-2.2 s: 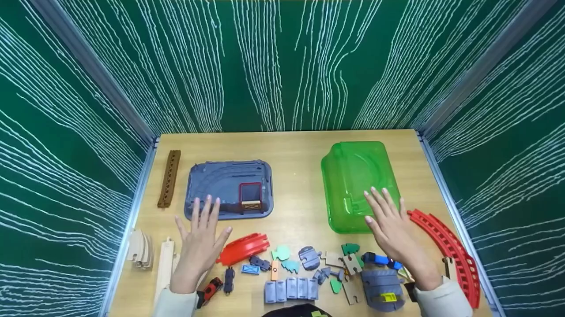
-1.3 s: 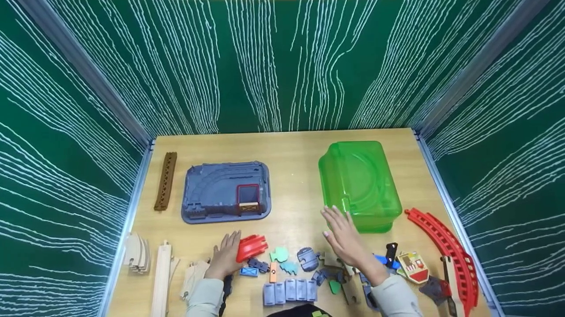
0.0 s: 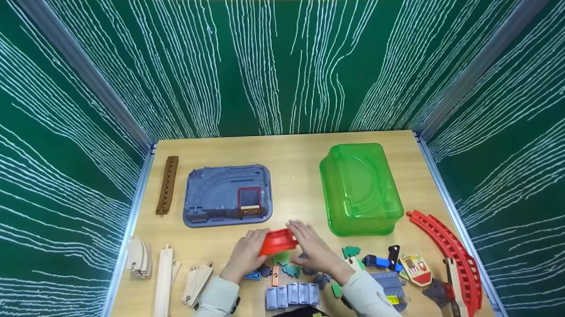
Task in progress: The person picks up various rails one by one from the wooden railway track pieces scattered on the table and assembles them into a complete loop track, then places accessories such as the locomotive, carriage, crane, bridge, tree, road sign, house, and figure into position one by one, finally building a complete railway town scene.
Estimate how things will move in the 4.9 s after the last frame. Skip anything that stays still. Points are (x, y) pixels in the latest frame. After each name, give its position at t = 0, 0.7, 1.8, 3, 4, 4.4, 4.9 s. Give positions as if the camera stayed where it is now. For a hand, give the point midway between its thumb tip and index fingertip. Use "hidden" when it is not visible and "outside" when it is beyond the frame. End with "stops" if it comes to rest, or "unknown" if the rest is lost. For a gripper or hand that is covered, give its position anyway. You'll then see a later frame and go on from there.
red plastic bridge track: (278, 241) (287, 226) (277, 168) stops
left hand: (282, 240) (294, 222) (267, 208) (255, 205) (254, 205) unknown
right hand: (301, 240) (301, 222) (296, 165) (295, 165) (297, 165) (297, 165) (304, 164)

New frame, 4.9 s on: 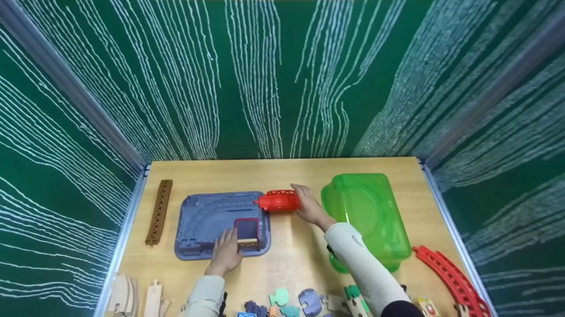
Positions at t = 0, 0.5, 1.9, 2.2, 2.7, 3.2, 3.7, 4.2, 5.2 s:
small gray track support block: hidden outside outside outside (328, 299) (311, 237) (311, 224) (312, 215) hidden
left hand: (251, 237) (252, 264) (285, 297) (284, 294) (284, 269) (286, 219) (293, 202) (292, 197) (289, 195)
right hand: (306, 196) (317, 224) outside outside (336, 297) (321, 234) (320, 224) (321, 218) (309, 199)

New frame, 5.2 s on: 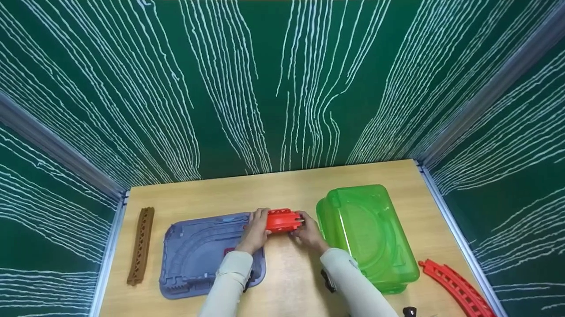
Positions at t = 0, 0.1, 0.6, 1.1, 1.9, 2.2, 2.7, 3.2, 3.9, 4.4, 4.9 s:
red plastic bridge track: (280, 221) (280, 221) (280, 221) (277, 222) (273, 224) (272, 221) (273, 220) (269, 212) (267, 199) stops
blue-gray molded track base lid: (211, 254) (211, 254) (211, 254) (211, 254) (213, 256) (212, 253) (211, 249) (210, 240) (209, 227) (207, 222) (205, 224)
translucent green plastic tub: (367, 237) (367, 237) (367, 237) (367, 237) (366, 238) (366, 239) (368, 236) (371, 227) (373, 216) stops
left hand: (281, 218) (281, 218) (281, 217) (278, 220) (247, 267) (245, 262) (243, 259) (241, 248) (238, 235) (236, 230) unknown
right hand: (304, 219) (304, 221) (302, 217) (315, 215) (367, 262) (367, 263) (369, 259) (372, 248) (374, 236) stops

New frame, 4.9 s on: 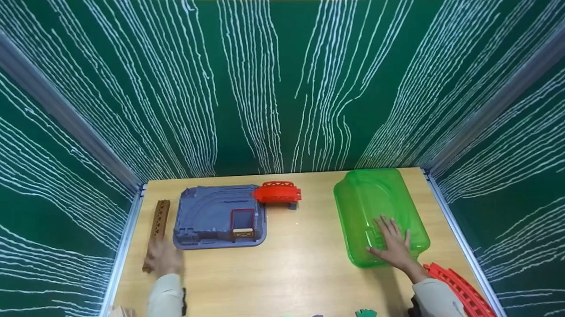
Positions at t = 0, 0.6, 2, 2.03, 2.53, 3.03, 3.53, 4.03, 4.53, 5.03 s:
brown lattice ramp track: (157, 233) (159, 232) (226, 207) (233, 207) (333, 218) (324, 209) (322, 209) (336, 188) (333, 188) (328, 186)
right hand: (382, 232) (383, 233) (351, 227) (347, 227) (324, 233) (333, 222) (322, 210) (338, 189) (335, 187) (332, 184)

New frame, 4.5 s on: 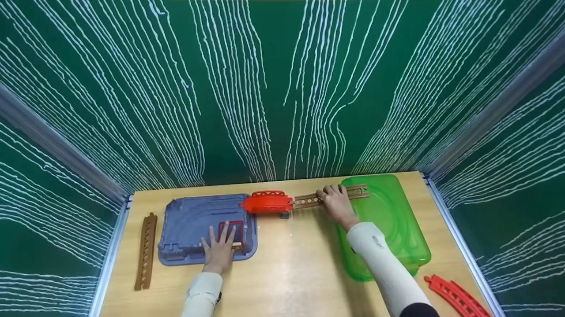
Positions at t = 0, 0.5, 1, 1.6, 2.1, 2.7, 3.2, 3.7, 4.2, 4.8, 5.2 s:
red plastic bridge track: (267, 203) (263, 204) (261, 203) (259, 202) (258, 202) stops
brown lattice ramp track: (328, 197) (323, 196) (321, 194) (318, 193) stops
right hand: (330, 197) (327, 194) (324, 193) (319, 193) stops

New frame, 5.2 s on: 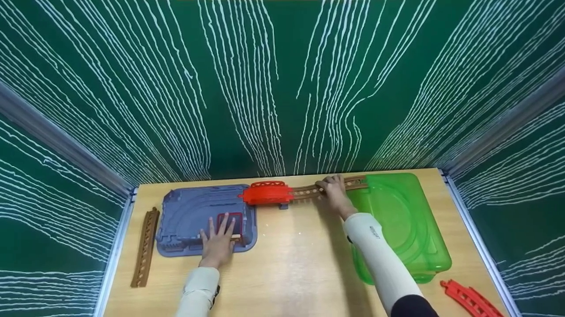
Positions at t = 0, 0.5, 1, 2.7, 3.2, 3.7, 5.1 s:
brown lattice ramp track: (145, 247) (145, 247) (145, 247) hidden hidden hidden (333, 305)
right hand: (328, 187) (328, 188) (341, 202) outside outside outside outside

